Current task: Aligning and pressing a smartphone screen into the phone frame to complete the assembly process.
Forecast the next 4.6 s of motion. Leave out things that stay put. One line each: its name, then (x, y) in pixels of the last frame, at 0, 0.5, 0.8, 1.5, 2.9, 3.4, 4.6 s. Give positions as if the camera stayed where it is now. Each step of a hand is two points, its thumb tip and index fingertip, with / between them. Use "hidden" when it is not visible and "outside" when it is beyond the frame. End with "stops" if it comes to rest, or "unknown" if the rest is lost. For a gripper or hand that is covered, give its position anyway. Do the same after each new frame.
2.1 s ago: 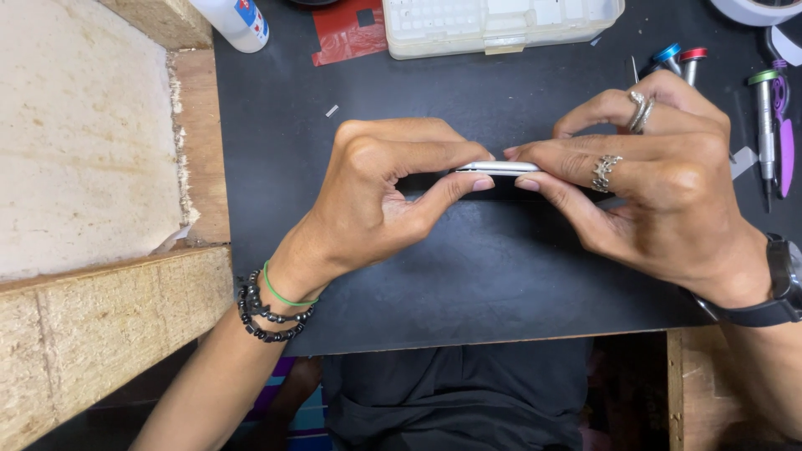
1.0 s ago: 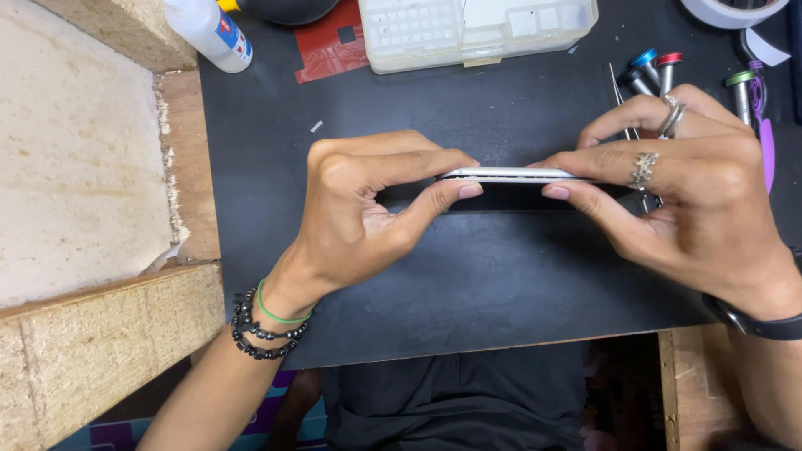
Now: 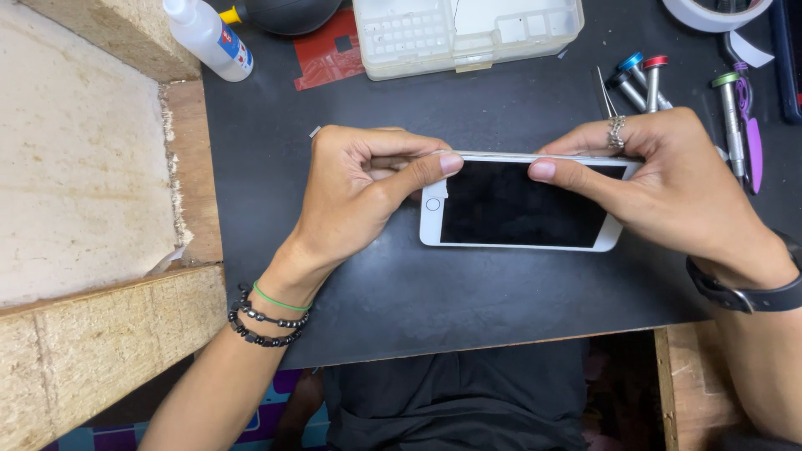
white smartphone: (526, 202) (504, 197) (507, 197) (516, 181) (531, 157) (529, 182) (527, 187)
left hand: (455, 157)/(457, 162) (434, 146)/(435, 162) (434, 146)/(434, 165) (431, 145)/(435, 159) (460, 200)/(451, 173) (454, 188)/(457, 171) (455, 193)/(462, 172)
right hand: (535, 169)/(528, 164) (597, 209)/(567, 146) (596, 231)/(571, 147) (612, 215)/(591, 157) (581, 180)/(584, 127) (597, 166)/(642, 131) (614, 175)/(654, 167)

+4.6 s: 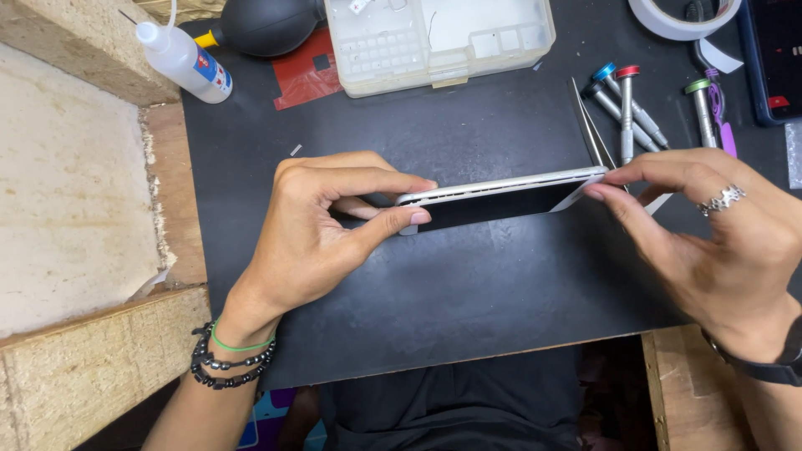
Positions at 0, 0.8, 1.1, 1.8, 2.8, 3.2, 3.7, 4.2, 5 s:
left hand: (427, 210)/(433, 189) (428, 220)/(438, 193) (429, 222)/(438, 193) (427, 211)/(473, 185) (447, 198)/(478, 193) (451, 198)/(479, 193) stops
right hand: (586, 185)/(623, 177) (589, 185)/(624, 180) (591, 184)/(624, 182) (591, 188)/(616, 177) (604, 179)/(617, 176) (602, 183)/(610, 181) (590, 183)/(613, 179) (592, 187)/(609, 181) (583, 190)/(595, 185)

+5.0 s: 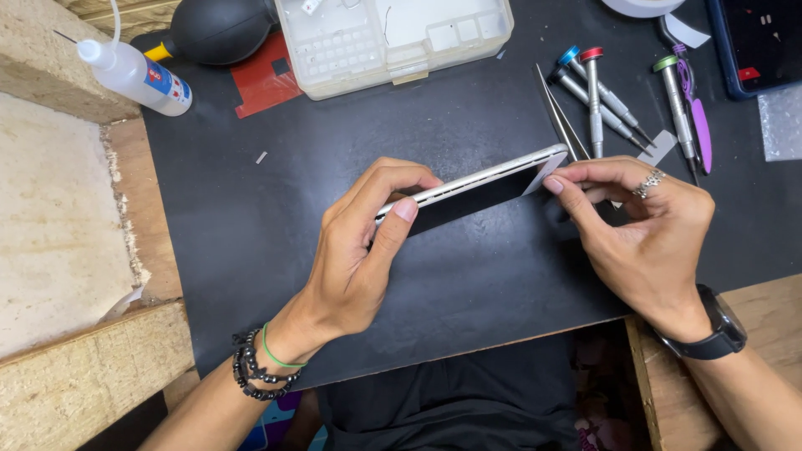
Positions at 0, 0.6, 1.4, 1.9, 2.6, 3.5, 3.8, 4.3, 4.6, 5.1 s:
left hand: (405, 201)/(437, 194) (406, 205)/(438, 197) (406, 206)/(439, 198) (406, 209)/(439, 198) (407, 210)/(439, 199) (410, 213)/(441, 201) (410, 211)/(441, 200) (415, 211)/(446, 201) (416, 209)/(445, 202) (432, 222)/(453, 189)
right hand: (550, 178)/(561, 172) (545, 183)/(556, 178) (550, 180)/(558, 178) (549, 182)/(555, 183) (546, 186)/(553, 186) (548, 188)/(554, 187) (545, 185)/(552, 186) (546, 188)/(557, 185) (549, 187)/(557, 186) (564, 172)/(578, 169)

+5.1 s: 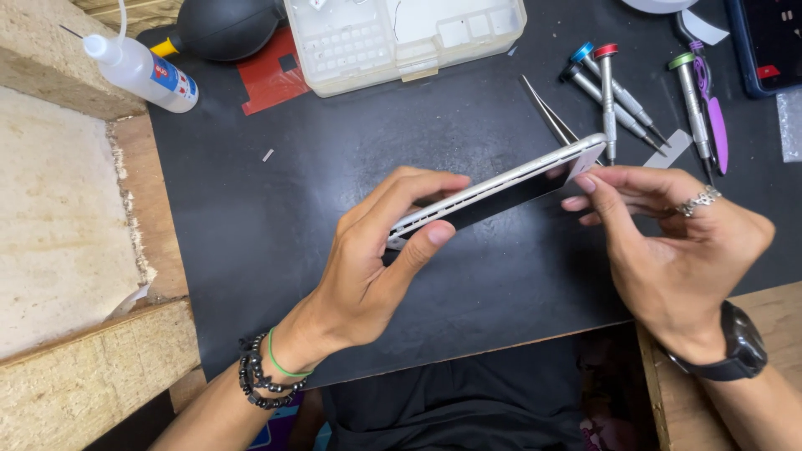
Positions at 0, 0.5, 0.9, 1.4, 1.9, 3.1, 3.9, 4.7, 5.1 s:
white smartphone: (494, 192) (508, 227) (506, 244) (484, 244) (470, 251) (461, 240) (456, 231) (449, 230) (444, 228)
left hand: (442, 223)/(463, 189) (561, 251)/(560, 187) (519, 295)/(575, 183) (489, 287)/(553, 183) (466, 299)/(537, 184) (441, 292)/(523, 168) (425, 294)/(513, 161) (425, 287)/(505, 165) (422, 286)/(503, 163)
right hand: (577, 173)/(592, 170) (586, 189)/(568, 189) (604, 244)/(553, 220) (580, 222)/(548, 204) (520, 191)/(548, 190) (592, 204)/(571, 206) (488, 199)/(521, 187) (486, 196)/(509, 188) (498, 184)/(512, 174)

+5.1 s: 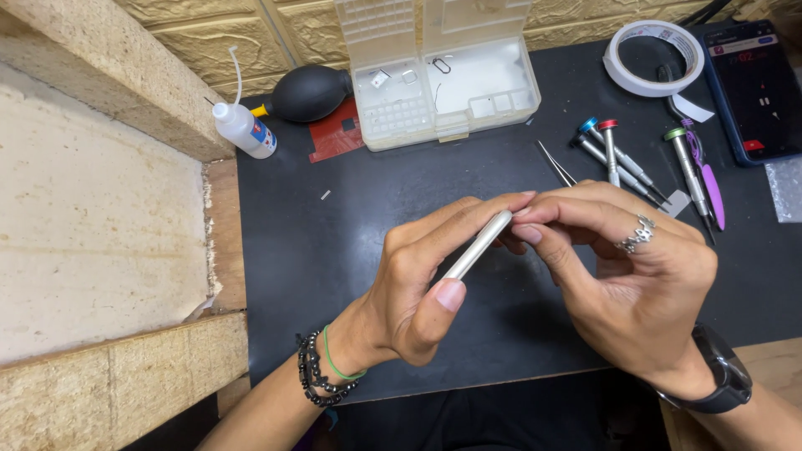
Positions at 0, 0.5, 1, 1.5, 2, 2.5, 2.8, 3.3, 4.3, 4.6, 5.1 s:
white smartphone: (475, 251) (476, 254) (463, 256) (450, 238) (478, 229) (479, 240) (480, 240) (483, 249) stops
left hand: (461, 284)/(520, 205) (459, 284)/(519, 191) (473, 298)/(514, 195) (358, 252)/(429, 168) (429, 195)/(468, 197) (431, 222)/(467, 225) (430, 232)/(469, 233) (434, 247)/(474, 245) (436, 247)/(473, 249) stops
right hand: (517, 222)/(527, 214) (523, 218)/(524, 214) (518, 220)/(516, 208) (461, 319)/(487, 195) (512, 254)/(544, 178) (533, 258)/(571, 215) (551, 238)/(577, 229) (552, 245)/(575, 243) (543, 244)/(562, 245) (531, 249)/(548, 247) (520, 249)/(525, 250)

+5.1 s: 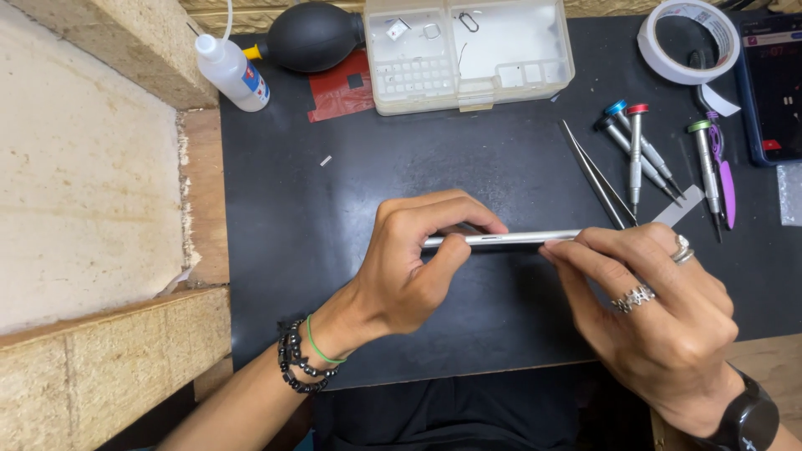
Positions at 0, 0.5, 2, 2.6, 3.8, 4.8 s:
white smartphone: (515, 241) (513, 242) (501, 240) (475, 245) (486, 216) (481, 216)
left hand: (460, 234)/(501, 239) (459, 238)/(500, 242) (437, 221)/(494, 241) (430, 226)/(486, 248) (452, 166)/(453, 182) (427, 269)/(436, 168)
right hand: (551, 239)/(560, 242) (535, 243)/(549, 245) (493, 239)/(492, 242) (454, 244)/(451, 241) (515, 267)/(532, 166) (530, 259)/(524, 162)

